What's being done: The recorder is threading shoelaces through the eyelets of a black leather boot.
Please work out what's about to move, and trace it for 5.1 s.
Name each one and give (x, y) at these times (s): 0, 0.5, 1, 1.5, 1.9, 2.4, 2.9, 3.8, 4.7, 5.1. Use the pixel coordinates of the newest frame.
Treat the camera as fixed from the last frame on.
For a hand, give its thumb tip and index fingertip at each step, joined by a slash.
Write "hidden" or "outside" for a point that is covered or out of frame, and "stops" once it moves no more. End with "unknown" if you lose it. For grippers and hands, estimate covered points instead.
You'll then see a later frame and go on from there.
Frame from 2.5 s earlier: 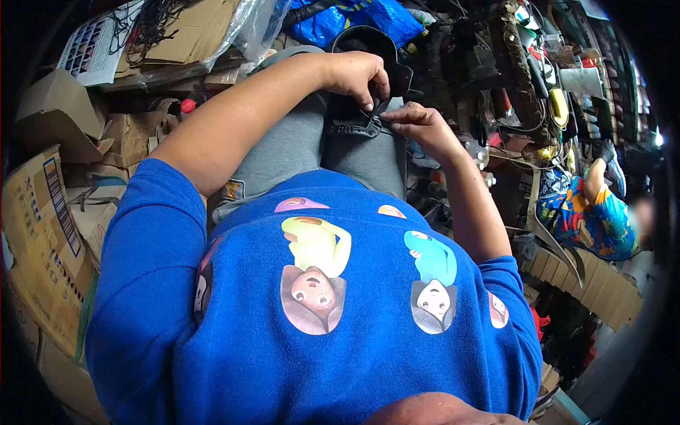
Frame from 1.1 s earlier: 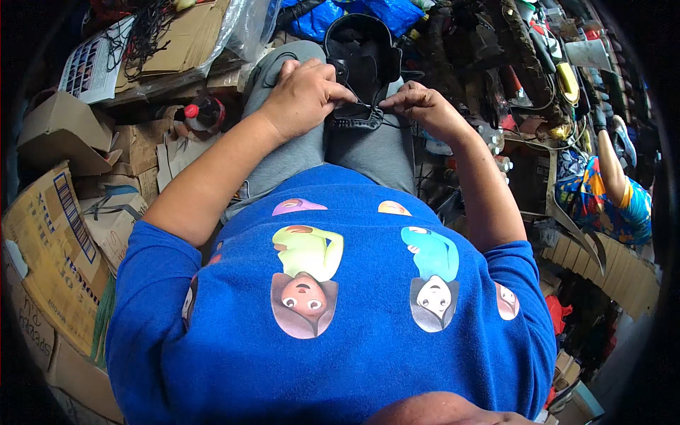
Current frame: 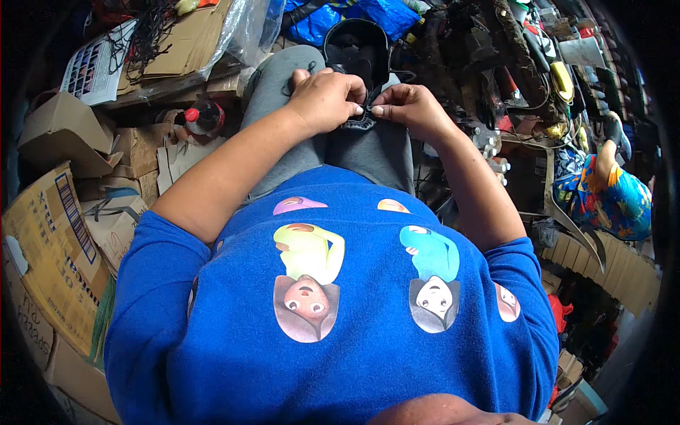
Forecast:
thin black lace: (368, 106) (375, 110) (381, 100) (349, 95) (376, 104) (374, 97) (377, 105) (372, 102) (376, 101) (363, 98)
left hand: (360, 109)/(356, 105) (345, 101)/(345, 99) (347, 104)/(352, 99) (257, 81)/(263, 75) (350, 131)/(344, 134) (352, 97)/(369, 66) (366, 106)/(374, 97) (361, 100)/(373, 92) (327, 25)/(326, 52) (251, 19)/(256, 36)
right hand: (375, 111)/(376, 107) (393, 121)/(394, 113) (410, 97)/(409, 92) (440, 119)/(438, 113) (398, 108)/(402, 114) (409, 102)/(405, 96) (390, 115)/(382, 106) (397, 111)/(382, 107) (407, 117)/(407, 121) (467, 117)/(443, 113)

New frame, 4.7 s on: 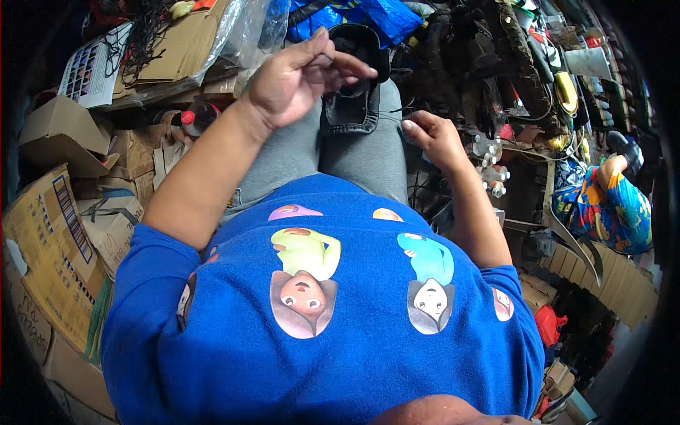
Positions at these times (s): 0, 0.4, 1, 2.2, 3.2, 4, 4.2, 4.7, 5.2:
thin black lace: (372, 109) (359, 105) (377, 117) (374, 107) (375, 107) (363, 106) (351, 104) (350, 105) (362, 107)
left hand: (322, 30)/(320, 58) (247, 22)/(253, 39) (352, 137)/(355, 120) (369, 98)/(378, 91) (368, 101)/(375, 95) (359, 79)/(381, 64) (311, 79)/(341, 67) (315, 106)/(332, 98) (331, 109)/(348, 104)
right hand: (405, 125)/(405, 129) (467, 127)/(443, 122) (388, 126)/(405, 125) (399, 118)/(389, 108) (398, 119)/(388, 108) (383, 113)/(380, 105) (391, 125)/(381, 114) (388, 133)/(375, 114) (393, 112)/(376, 105)

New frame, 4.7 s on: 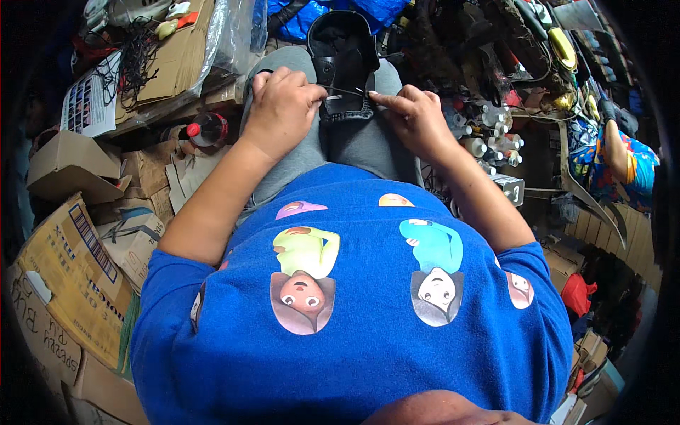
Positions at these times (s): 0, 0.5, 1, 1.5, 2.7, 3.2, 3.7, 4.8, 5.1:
black leather boot: (343, 67) (346, 67) (347, 65) (344, 63) (348, 65) (342, 65) (334, 51) (347, 68) (347, 68)
thin black lace: (348, 92) (361, 92) (363, 93) (362, 91) (385, 88) (362, 88) (379, 104) (376, 97) (373, 96)
left hand: (314, 99)/(329, 88) (330, 99)/(347, 92) (338, 92)/(350, 86) (342, 98)/(343, 86) (350, 96)/(354, 94) (321, 104)/(334, 97) (358, 96)/(360, 105) (363, 99)/(363, 86) (359, 99)/(368, 90)
right hand: (391, 114)/(375, 97) (393, 93)/(375, 89) (389, 95)/(373, 90) (380, 101)/(372, 89) (420, 76)/(423, 71) (391, 95)/(385, 93) (397, 52)/(386, 60) (392, 97)/(386, 93) (392, 105)/(382, 95)

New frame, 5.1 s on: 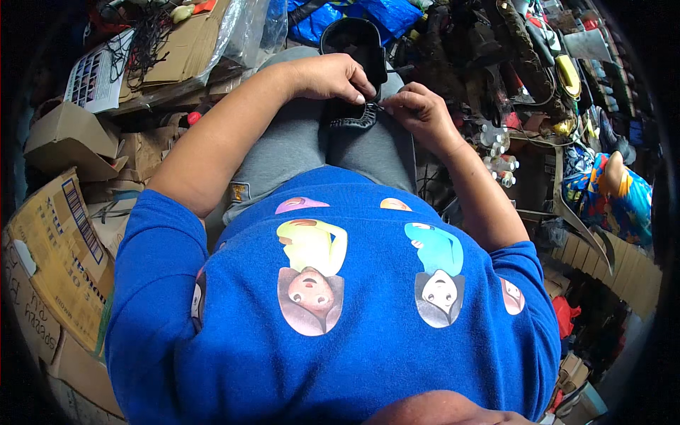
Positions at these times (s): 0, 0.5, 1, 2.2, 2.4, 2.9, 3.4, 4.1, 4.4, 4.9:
thin black lace: (376, 104) (366, 93) (368, 103) (374, 107) (385, 109) (378, 101) (376, 100) (374, 97) (351, 89) (365, 97)
left hand: (362, 106)/(371, 98) (354, 101)/(365, 90) (338, 113)/(341, 93) (363, 133)/(357, 114) (362, 131)/(354, 116) (369, 76)/(371, 44) (369, 86)/(378, 79) (363, 92)/(376, 81) (306, 69)/(335, 58) (337, 101)/(345, 94)
right hand: (393, 115)/(384, 104) (380, 107)/(376, 104) (420, 102)/(411, 105) (382, 108)/(395, 103) (403, 114)/(419, 114) (404, 112)/(392, 100) (403, 109)/(392, 98) (385, 107)/(379, 98) (391, 118)/(384, 106) (400, 123)/(379, 104)

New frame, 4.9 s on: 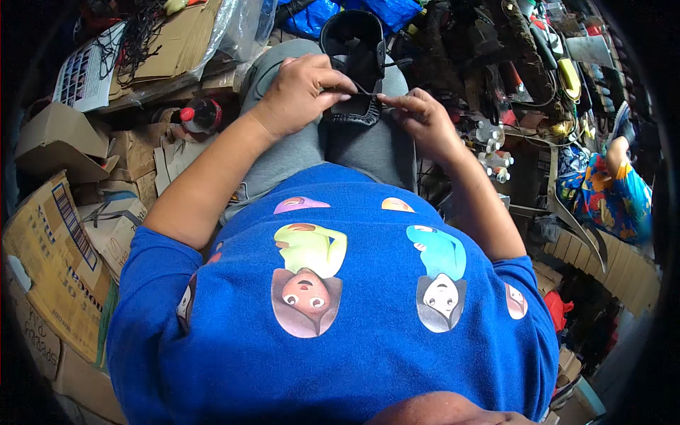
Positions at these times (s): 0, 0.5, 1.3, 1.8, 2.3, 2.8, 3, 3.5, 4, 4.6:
thin black lace: (367, 93) (366, 94) (365, 99) (366, 94) (368, 97) (372, 98) (383, 97) (368, 87) (385, 72) (346, 96)
left hand: (338, 97)/(347, 90) (334, 91)/(351, 87) (337, 103)/(351, 96) (334, 97)/(349, 92) (358, 102)/(357, 94) (342, 95)/(344, 92) (351, 98)/(352, 94) (337, 96)/(345, 91) (366, 88)/(367, 90) (305, 73)/(305, 45)
right hand: (401, 121)/(381, 101) (402, 106)/(382, 96) (393, 114)/(379, 100) (389, 109)/(379, 94) (378, 104)/(377, 97) (392, 107)/(396, 104) (418, 107)/(421, 104) (390, 99)/(389, 97) (429, 34)/(410, 39) (454, 90)/(448, 77)

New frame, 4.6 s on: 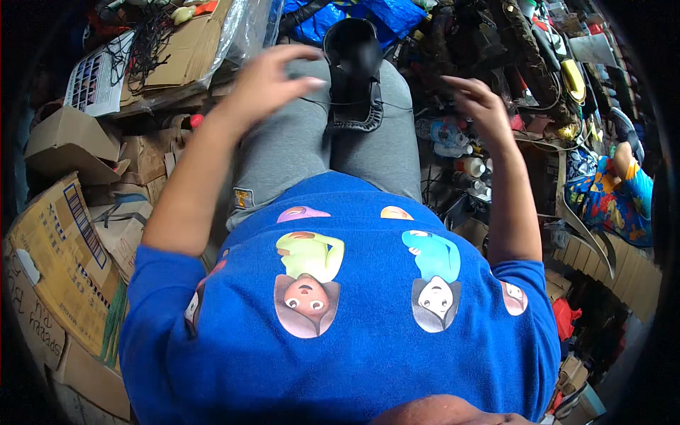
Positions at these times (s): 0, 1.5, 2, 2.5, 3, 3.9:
thin black lace: (351, 103) (370, 101) (375, 101) (376, 101) (363, 94) (310, 111)
left hand: (309, 81)/(309, 54) (354, 105)/(368, 98) (356, 86)/(362, 63) (286, 20)/(297, 54) (226, 63)/(228, 64) (318, 417)/(493, 267)
right hand: (458, 95)/(452, 82) (391, 112)/(388, 114) (392, 108)/(390, 103) (413, 110)/(417, 115) (465, 107)/(436, 106) (454, 94)/(446, 85)

